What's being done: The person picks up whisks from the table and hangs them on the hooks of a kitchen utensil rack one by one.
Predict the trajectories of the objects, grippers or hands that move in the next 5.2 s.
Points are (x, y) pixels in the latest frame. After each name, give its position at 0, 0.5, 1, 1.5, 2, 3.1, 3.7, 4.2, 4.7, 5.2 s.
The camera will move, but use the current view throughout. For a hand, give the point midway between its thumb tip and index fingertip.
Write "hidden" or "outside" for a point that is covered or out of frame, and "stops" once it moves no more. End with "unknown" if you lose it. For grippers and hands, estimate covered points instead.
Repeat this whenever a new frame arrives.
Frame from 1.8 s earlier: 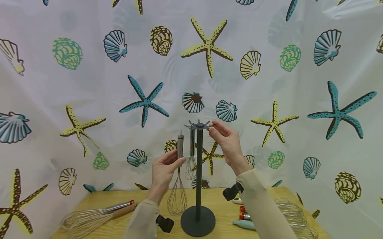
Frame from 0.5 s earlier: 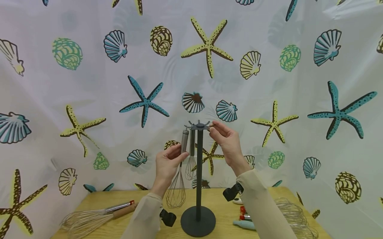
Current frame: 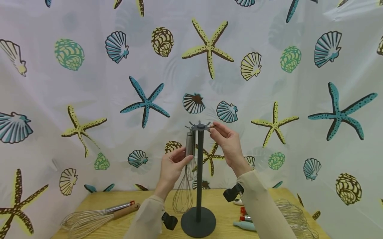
left hand: (181, 149) (180, 151) (181, 151) (182, 150) (181, 152) (176, 153) (169, 158) (160, 165) (153, 172) (144, 178)

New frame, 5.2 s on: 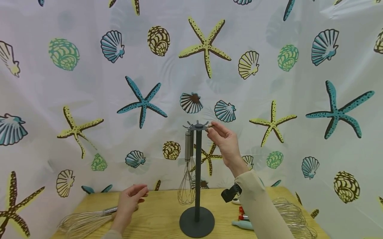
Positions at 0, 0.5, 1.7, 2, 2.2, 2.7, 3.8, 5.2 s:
wooden-handled whisk: (101, 221) (101, 221) (101, 221) (101, 221) (99, 222) (100, 222) (105, 228) (117, 221)
left hand: (142, 179) (138, 183) (128, 192) (125, 195) (122, 197) (120, 199) (122, 210) (131, 202)

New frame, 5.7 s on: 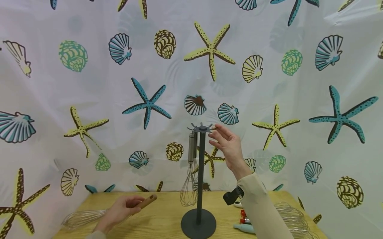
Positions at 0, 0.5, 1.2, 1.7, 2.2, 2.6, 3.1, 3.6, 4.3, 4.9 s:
wooden-handled whisk: (124, 216) (133, 207) (138, 202) (144, 197) (151, 194) (157, 189) (159, 188) (163, 187) (167, 181) (170, 177)
left hand: (139, 196) (142, 184) (146, 178) (149, 174) (154, 172) (157, 167) (158, 164) (161, 163) (165, 158) (167, 156)

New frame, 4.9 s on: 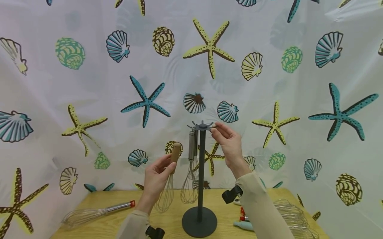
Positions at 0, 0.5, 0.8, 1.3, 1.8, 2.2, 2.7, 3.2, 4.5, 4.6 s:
wooden-handled whisk: (169, 176) (173, 174) (175, 172) (177, 171) (180, 167) (182, 163) (184, 161) (185, 160) (189, 164) (189, 163)
left hand: (166, 155) (169, 152) (170, 151) (171, 149) (173, 145) (176, 142) (178, 140) (179, 138) (184, 140) (184, 141)

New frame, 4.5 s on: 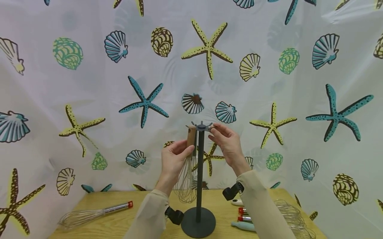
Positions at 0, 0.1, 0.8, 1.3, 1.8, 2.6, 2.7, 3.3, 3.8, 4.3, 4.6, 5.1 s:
left hand: (182, 140) (183, 141) (180, 144) (178, 146) (177, 146) (176, 146) (177, 146) (176, 146) (175, 145) (175, 144) (175, 144) (172, 149)

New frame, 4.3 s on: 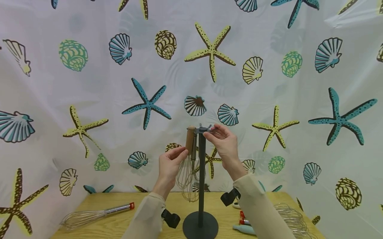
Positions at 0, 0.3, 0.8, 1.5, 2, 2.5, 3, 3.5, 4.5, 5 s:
steel whisk with red tip: (99, 214) (99, 214) (99, 214) (99, 214) (99, 214) (99, 214) (99, 214) (99, 213) (98, 219) (100, 222)
left hand: (177, 146) (177, 146) (174, 150) (159, 167) (150, 174) (140, 179) (131, 186) (126, 188) (120, 199) (119, 200)

